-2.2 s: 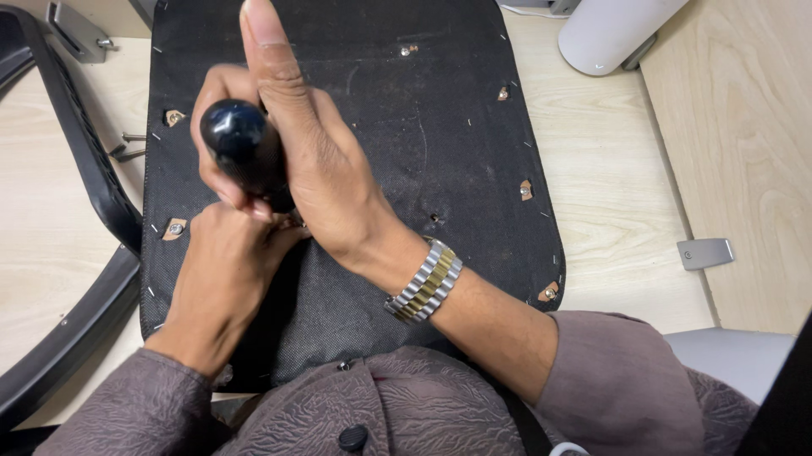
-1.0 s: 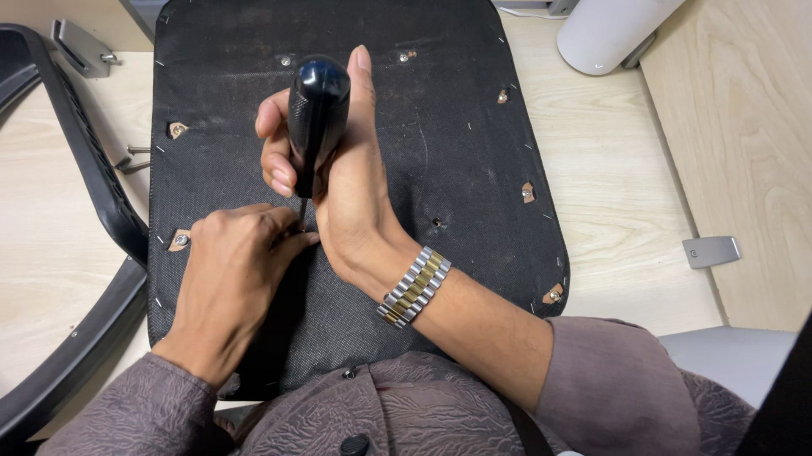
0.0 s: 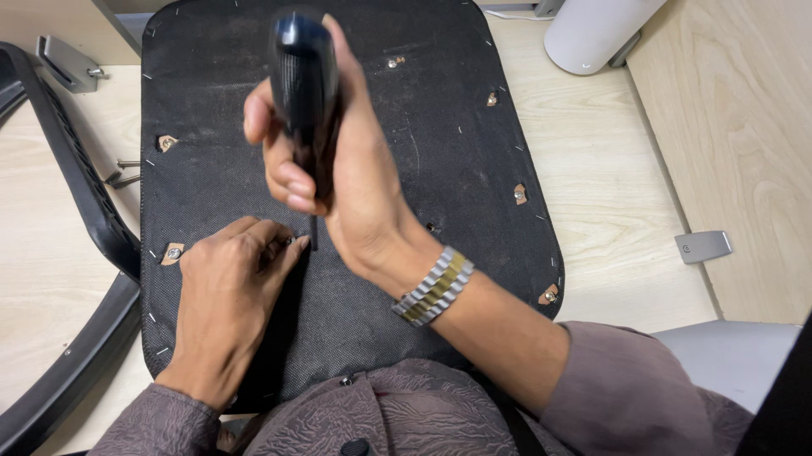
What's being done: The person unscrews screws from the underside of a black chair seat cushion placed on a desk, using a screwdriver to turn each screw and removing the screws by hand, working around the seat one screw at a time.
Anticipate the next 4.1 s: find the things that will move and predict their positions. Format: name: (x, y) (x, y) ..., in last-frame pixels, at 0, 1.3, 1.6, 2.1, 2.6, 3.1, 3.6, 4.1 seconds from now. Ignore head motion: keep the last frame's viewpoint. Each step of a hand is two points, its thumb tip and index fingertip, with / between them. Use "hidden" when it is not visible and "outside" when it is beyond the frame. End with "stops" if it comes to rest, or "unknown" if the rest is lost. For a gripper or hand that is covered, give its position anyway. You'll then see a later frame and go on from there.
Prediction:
black-handled screwdriver: (306, 108) (386, 207) (386, 210) (380, 214) (372, 215) (371, 217) (392, 218) (218, 143)
left hand: (300, 246)/(284, 241) (297, 245)/(283, 246) (296, 237)/(277, 248) (264, 229)/(253, 263) (279, 267)/(271, 234) (282, 263)/(277, 241) (292, 259)/(293, 237) (286, 257)/(285, 243)
right hand: (353, 47)/(269, 153) (293, 234)/(279, 205) (298, 239)/(291, 220) (288, 275)/(289, 245) (283, 260)/(274, 245) (289, 259)/(269, 252) (307, 241)/(282, 207) (220, 170)/(204, 119)

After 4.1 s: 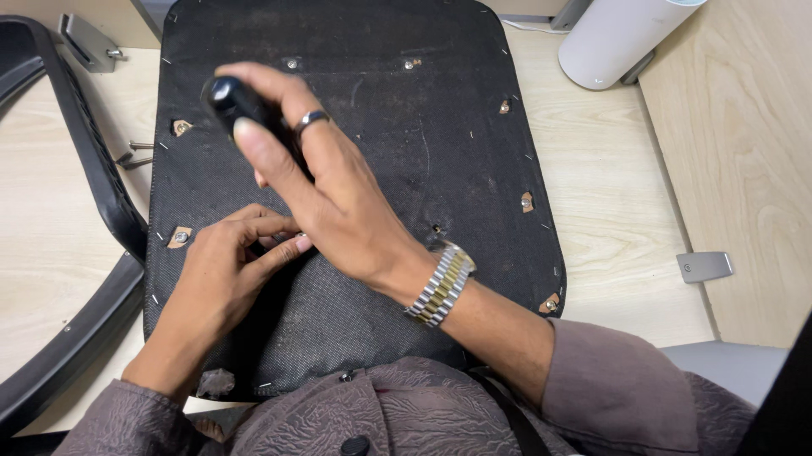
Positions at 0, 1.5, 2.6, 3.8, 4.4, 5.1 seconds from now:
black-handled screwdriver: (260, 124) (262, 142) (234, 135) (327, 130) (358, 103) (369, 197)
silver screw: hidden (295, 230) hidden (314, 241) (325, 235) (331, 199)
left hand: (303, 245)/(302, 231) (310, 235)/(299, 232) (306, 240)/(294, 229) (325, 244)/(303, 238) (331, 247)/(326, 229) (313, 199)/(326, 190)
right hand: (261, 150)/(247, 100) (275, 77)/(225, 91) (258, 114)/(218, 106) (218, 143)/(286, 158) (278, 113)/(320, 140) (338, 212)/(356, 199)

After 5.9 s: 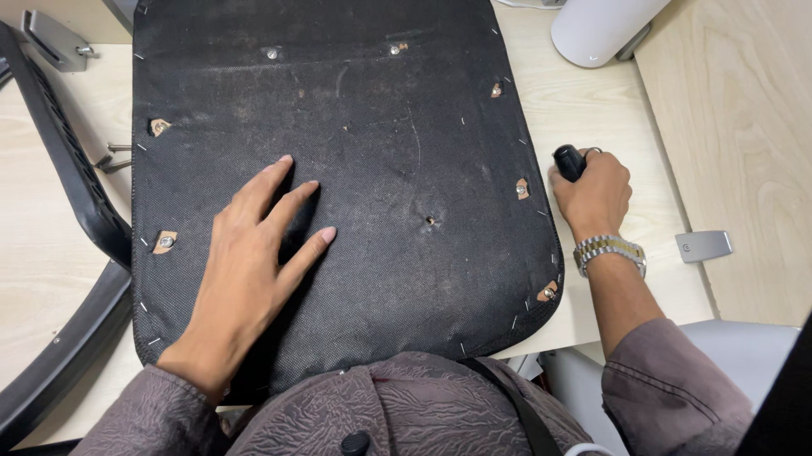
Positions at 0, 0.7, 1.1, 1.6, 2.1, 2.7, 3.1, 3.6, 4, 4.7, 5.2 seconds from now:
black-handled screwdriver: (571, 163) (573, 163) (435, 141) (370, 139) (362, 199) (270, 158) (177, 151) (159, 137) (59, 147) outside outside
silver screw: (488, 150) (554, 160) (538, 166) stops
left hand: (329, 234)/(311, 182) (327, 228)/(309, 186) (329, 220)/(316, 176) (233, 195)/(178, 153) (184, 290)/(137, 244) (158, 274)/(135, 240) (154, 253)/(139, 238) (153, 255)/(133, 239) (158, 254)/(134, 243) (133, 266)/(116, 268) (131, 260)/(120, 261)
right hand: (553, 172)/(571, 164) (552, 170)/(574, 167) (404, 146)/(425, 130) (323, 103)/(337, 127) (345, 145)/(346, 138) (272, 110)/(268, 100) (165, 149)/(172, 122) (134, 152)/(136, 122) (58, 208)/(36, 142) outside outside

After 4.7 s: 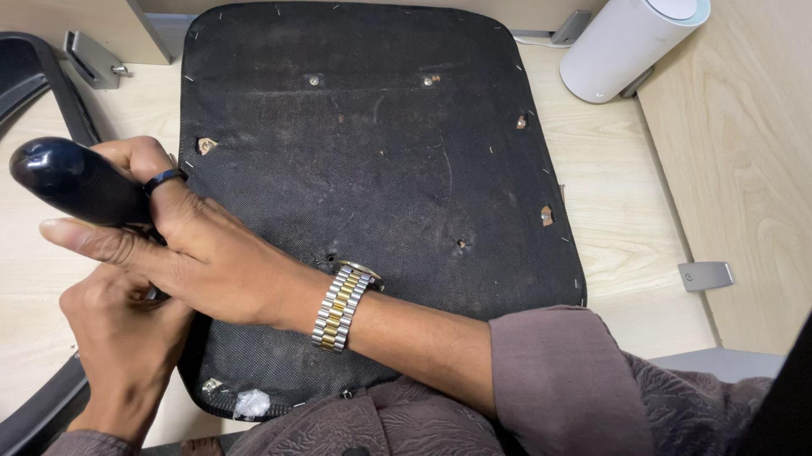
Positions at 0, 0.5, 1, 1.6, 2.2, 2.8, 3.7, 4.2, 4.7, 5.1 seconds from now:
black-handled screwdriver: (99, 190) (97, 184) (80, 255) (92, 227) (79, 201) (83, 200) (82, 169) (61, 197) (117, 193) (97, 198)
left hand: (192, 275)/(176, 277) (193, 270)/(183, 271) (203, 275)/(134, 242) (194, 275)/(176, 273) (195, 270)/(170, 273) (175, 263)/(161, 272) (183, 278)/(170, 265) (180, 265)/(168, 254) (181, 269)/(185, 253) (160, 271)/(175, 249)
right hand: (86, 249)/(96, 207) (91, 244)/(91, 196) (50, 310)/(44, 248) (63, 284)/(62, 223) (42, 256)/(64, 185) (62, 249)/(92, 173) (48, 234)/(78, 211) (57, 263)/(52, 181) (127, 239)/(118, 176) (107, 243)/(107, 197)

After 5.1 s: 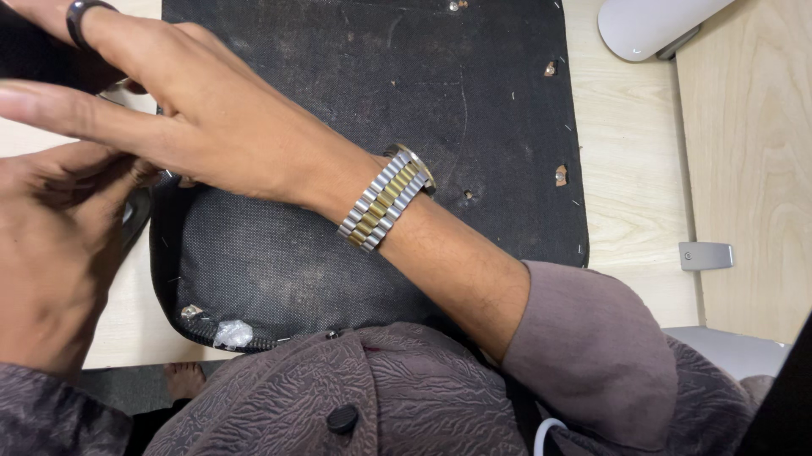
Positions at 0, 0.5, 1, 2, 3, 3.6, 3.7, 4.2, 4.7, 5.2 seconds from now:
black-handled screwdriver: (51, 57) (73, 66) outside (9, 17) (15, 25) outside outside (57, 35) (47, 29) (37, 10)
left hand: (133, 167)/(153, 144) (162, 153)/(160, 137) (165, 170)/(170, 169) (170, 157)/(171, 138) (175, 156)/(160, 152) (176, 158)/(170, 133) (175, 156)/(167, 132) (180, 159)/(163, 143) (171, 153)/(158, 141) (178, 163)/(171, 147)
right hand: (62, 114)/(68, 64) (86, 25)/outside (25, 12)/outside outside/(30, 96) (17, 112)/outside (69, 79)/outside (67, 92)/outside (94, 121)/(77, 14) (85, 123)/(92, 24) (104, 106)/(92, 14)

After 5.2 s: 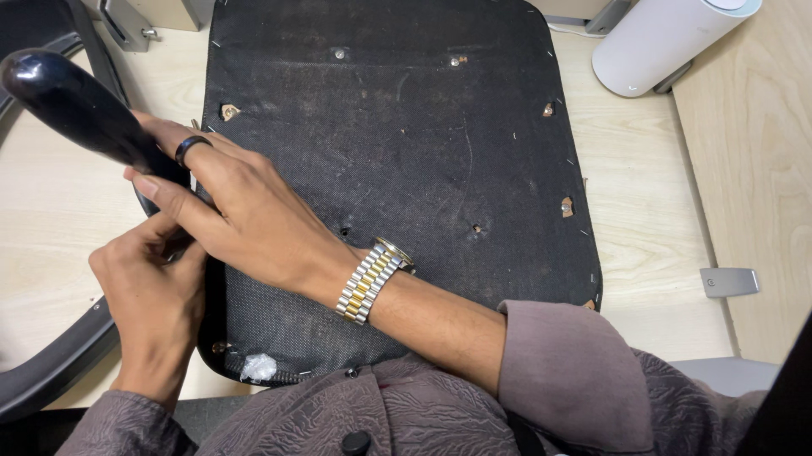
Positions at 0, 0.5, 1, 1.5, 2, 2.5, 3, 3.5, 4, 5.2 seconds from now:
black-handled screwdriver: (104, 124) (139, 129) (124, 129) (150, 139) (109, 168) (113, 147) (118, 124) (129, 122) (156, 129) (142, 118)
left hand: (206, 226)/(201, 212) (211, 224)/(204, 214) (222, 224)/(208, 203) (215, 217)/(203, 212) (199, 226)/(197, 253) (215, 217)/(199, 220) (210, 220)/(209, 213) (221, 212)/(205, 201) (213, 217)/(203, 229) (220, 224)/(213, 205)
right hand: (151, 191)/(143, 119) (154, 200)/(181, 173) (153, 200)/(167, 145) (142, 206)/(180, 194) (112, 212)/(113, 141) (132, 210)/(145, 153) (153, 195)/(155, 119) (166, 194)/(164, 104) (139, 201)/(174, 167) (165, 186)/(169, 118)

